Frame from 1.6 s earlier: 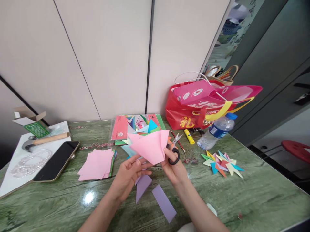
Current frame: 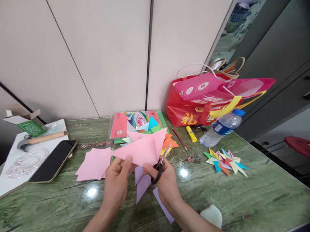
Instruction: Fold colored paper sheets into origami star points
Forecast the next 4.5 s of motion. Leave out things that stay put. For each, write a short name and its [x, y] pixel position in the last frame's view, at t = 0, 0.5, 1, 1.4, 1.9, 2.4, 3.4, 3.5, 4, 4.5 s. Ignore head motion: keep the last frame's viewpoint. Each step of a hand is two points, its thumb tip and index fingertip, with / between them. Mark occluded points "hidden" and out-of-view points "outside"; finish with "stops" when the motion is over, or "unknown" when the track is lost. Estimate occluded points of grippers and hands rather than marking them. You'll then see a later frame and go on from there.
black-handled scissors: [160, 166] [159, 166] [139, 185] [140, 186] [142, 184] stops
folded pink paper sheet: [143, 149] [142, 148] [121, 144] [125, 150] [127, 149] stops
left hand: [134, 157]/[130, 148] [139, 163]/[136, 152] [126, 156]/[118, 143] [130, 158]/[125, 147] [130, 158]/[125, 147] [132, 160]/[126, 147] stops
right hand: [144, 165]/[151, 159] [142, 166]/[149, 160] [128, 205]/[129, 183] [130, 205]/[128, 188] [131, 194]/[131, 183] [131, 196]/[132, 184] [131, 195]/[131, 183] [131, 195]/[131, 183] [130, 195]/[132, 183] [130, 201]/[132, 184]

